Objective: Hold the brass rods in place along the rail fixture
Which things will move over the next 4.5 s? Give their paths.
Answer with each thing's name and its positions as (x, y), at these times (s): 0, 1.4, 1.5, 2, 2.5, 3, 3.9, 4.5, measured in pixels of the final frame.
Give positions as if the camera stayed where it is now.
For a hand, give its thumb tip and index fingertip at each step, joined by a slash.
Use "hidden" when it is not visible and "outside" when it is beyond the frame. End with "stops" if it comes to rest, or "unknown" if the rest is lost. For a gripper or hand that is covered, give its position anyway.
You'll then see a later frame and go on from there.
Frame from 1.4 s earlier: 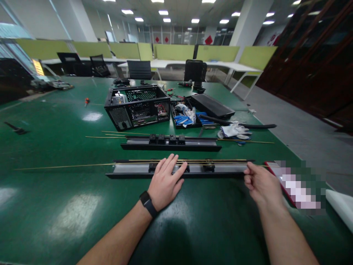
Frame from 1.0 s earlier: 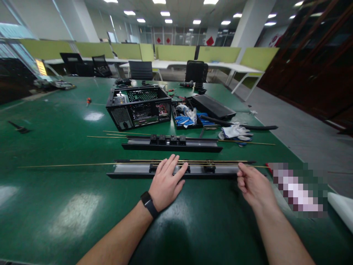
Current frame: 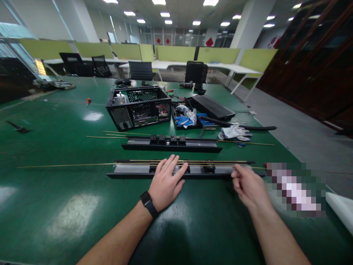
long thin brass rod: (217, 165) (204, 165) (199, 164) (191, 164) (166, 163) (150, 163) (141, 163) (132, 163)
right hand: (234, 163)/(236, 168) (241, 162)/(242, 167) (233, 163)/(234, 167) (227, 162)/(231, 170) (227, 162)/(229, 170) (227, 162)/(224, 167) (226, 161)/(224, 168) (223, 163)/(224, 171)

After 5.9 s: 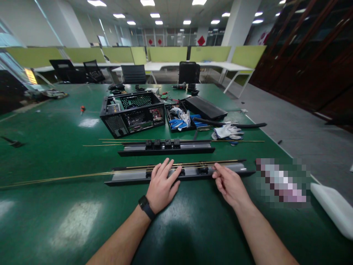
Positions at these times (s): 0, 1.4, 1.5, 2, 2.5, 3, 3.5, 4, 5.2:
long thin brass rod: (132, 170) (136, 170) (135, 170) (133, 170) (137, 170) (145, 170) (158, 169) (167, 168) (180, 168)
right hand: (216, 164)/(216, 169) (219, 163)/(218, 167) (219, 164)/(218, 168) (220, 163)/(219, 167) (230, 160)/(229, 166) (231, 160)/(230, 166) (232, 160)/(231, 167) (230, 161)/(231, 167) (226, 162)/(226, 167)

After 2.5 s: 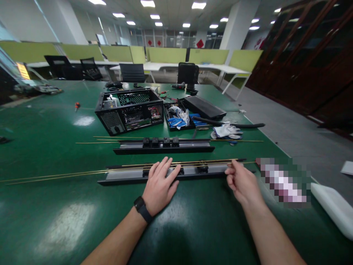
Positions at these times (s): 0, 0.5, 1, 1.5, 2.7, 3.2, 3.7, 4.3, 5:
long thin brass rod: (133, 169) (142, 168) (156, 168) (165, 167) (179, 166) (186, 165) (193, 165) (204, 165) (211, 165)

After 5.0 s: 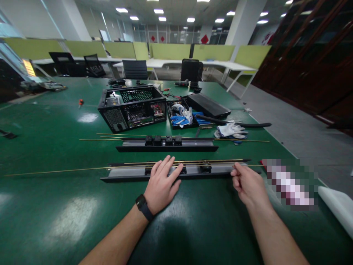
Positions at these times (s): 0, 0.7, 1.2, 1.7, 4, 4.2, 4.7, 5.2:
right hand: (233, 160)/(235, 168) (228, 162)/(230, 168) (235, 161)/(236, 166) (235, 161)/(239, 168) (238, 162)/(241, 167) (225, 163)/(229, 170) (243, 162)/(244, 167) (234, 161)/(235, 166)

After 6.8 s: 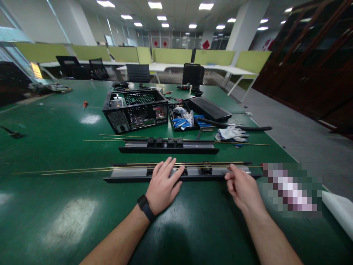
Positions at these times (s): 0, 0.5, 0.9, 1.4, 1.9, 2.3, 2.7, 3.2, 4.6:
long thin brass rod: (163, 167) (150, 168) (138, 167) (134, 168) (130, 168) stops

